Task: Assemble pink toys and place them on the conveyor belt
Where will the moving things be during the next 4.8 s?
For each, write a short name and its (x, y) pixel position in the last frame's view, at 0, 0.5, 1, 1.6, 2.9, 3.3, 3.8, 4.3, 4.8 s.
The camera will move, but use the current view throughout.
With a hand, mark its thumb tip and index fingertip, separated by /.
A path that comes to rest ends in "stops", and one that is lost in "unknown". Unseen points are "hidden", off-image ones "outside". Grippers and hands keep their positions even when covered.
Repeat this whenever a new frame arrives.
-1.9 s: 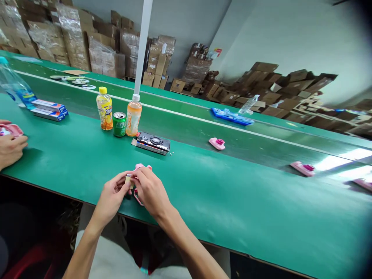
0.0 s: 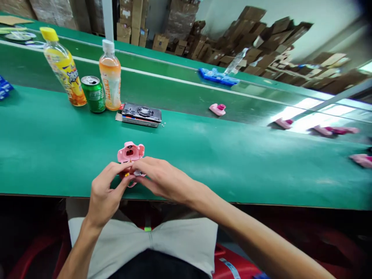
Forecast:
pink toy camera: (131, 161) (137, 156) (135, 156) (136, 153) (149, 167) (143, 195) (168, 179) (214, 152) (204, 141)
left hand: (130, 176)/(133, 167) (129, 176)/(135, 169) (126, 170)/(130, 168) (127, 170)/(131, 170) (133, 180)/(135, 173) (107, 179)/(99, 154) (112, 147)/(123, 135) (127, 131)/(140, 124) (141, 127)/(137, 123)
right hand: (130, 180)/(122, 174) (139, 174)/(131, 175) (144, 173)/(137, 175) (145, 171)/(138, 174) (109, 148)/(129, 148) (131, 151)/(126, 150) (141, 144)/(125, 147) (150, 141)/(159, 150) (151, 140)/(146, 138)

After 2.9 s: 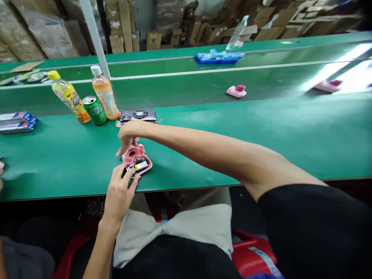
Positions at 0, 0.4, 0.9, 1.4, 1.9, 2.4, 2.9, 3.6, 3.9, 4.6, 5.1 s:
pink toy camera: (137, 160) (105, 175) (123, 158) (138, 139) (138, 133) (142, 148) hidden (186, 88) (200, 85) stops
pink toy camera: hidden hidden hidden hidden hidden hidden hidden hidden hidden (69, 147) (142, 163)
yellow adhesive backing paper: hidden hidden hidden hidden hidden hidden hidden hidden hidden (40, 164) (91, 164)
left hand: (136, 175)/(136, 169) (108, 174)/(101, 157) (108, 149)/(118, 139) (117, 135)/(129, 127) (126, 130)/(127, 127) (128, 144)/(127, 138) (147, 160)/(137, 148) (161, 162)/(157, 154) (161, 164)/(158, 157) (88, 147)/(74, 141) (122, 163)/(115, 154)
right hand: (112, 151)/(130, 149) (123, 150)/(120, 150) (127, 143)/(115, 148) (134, 140)/(148, 146) (140, 138)/(136, 138) (153, 161)/(147, 155) (157, 165)/(154, 150) (183, 104)/(187, 98) (181, 121)/(184, 118) (190, 101)/(203, 91) (183, 154)/(182, 141)

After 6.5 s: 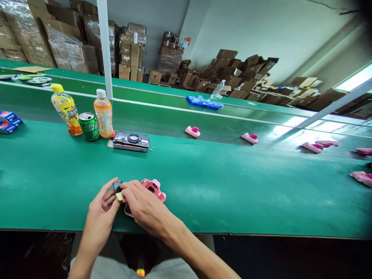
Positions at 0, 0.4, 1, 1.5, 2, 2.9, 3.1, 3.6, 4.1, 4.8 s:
pink toy camera: (148, 195) (137, 199) (141, 200) (143, 195) (143, 199) (141, 202) (140, 203) (139, 205) (118, 187) (117, 171)
yellow adhesive backing paper: (119, 197) (214, 244) hidden hidden hidden hidden hidden hidden hidden hidden
left hand: (122, 191)/(117, 179) (118, 192)/(112, 179) (131, 208)/(125, 196) (134, 209)/(130, 190) (130, 202)/(136, 201) (126, 224)/(135, 210) (126, 225)/(134, 214) (128, 222)/(132, 213) (99, 189)/(107, 171) (100, 165)/(116, 162)
right hand: (124, 198)/(122, 201) (225, 255)/(218, 251) (255, 276)/(270, 256) (137, 218)/(136, 215) (147, 215)/(140, 215) (141, 224)/(131, 216) (142, 223)/(135, 219) (130, 185)/(152, 193) (126, 184)/(113, 180) (120, 179)/(133, 177)

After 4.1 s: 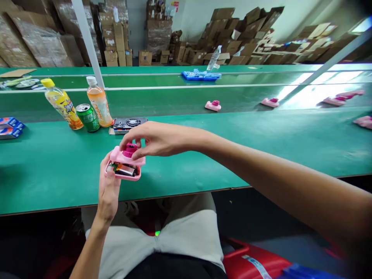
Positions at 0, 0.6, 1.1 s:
pink toy camera: (127, 161) (123, 148) (125, 141)
left hand: (110, 165)/(114, 152) (106, 144)/(120, 141) (110, 138)/(112, 137)
right hand: (133, 156)/(121, 154) (127, 152)/(138, 151) (129, 146)/(129, 145)

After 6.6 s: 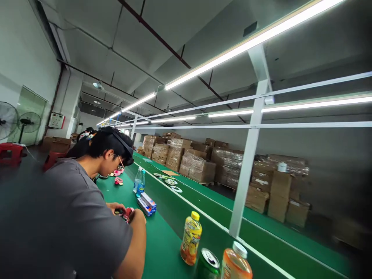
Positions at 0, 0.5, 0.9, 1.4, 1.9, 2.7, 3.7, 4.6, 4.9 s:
pink toy camera: (124, 215) (124, 215) (124, 215) (124, 215) (124, 215) outside outside hidden hidden

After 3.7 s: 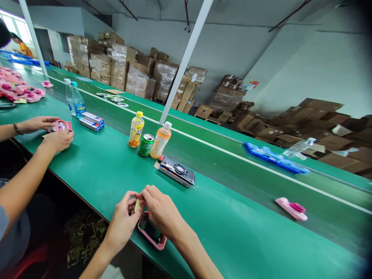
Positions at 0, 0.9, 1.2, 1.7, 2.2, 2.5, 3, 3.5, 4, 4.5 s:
pink toy camera: (151, 229) hidden hidden hidden (128, 218) (140, 231) (139, 240) (136, 240) (137, 230) (140, 218)

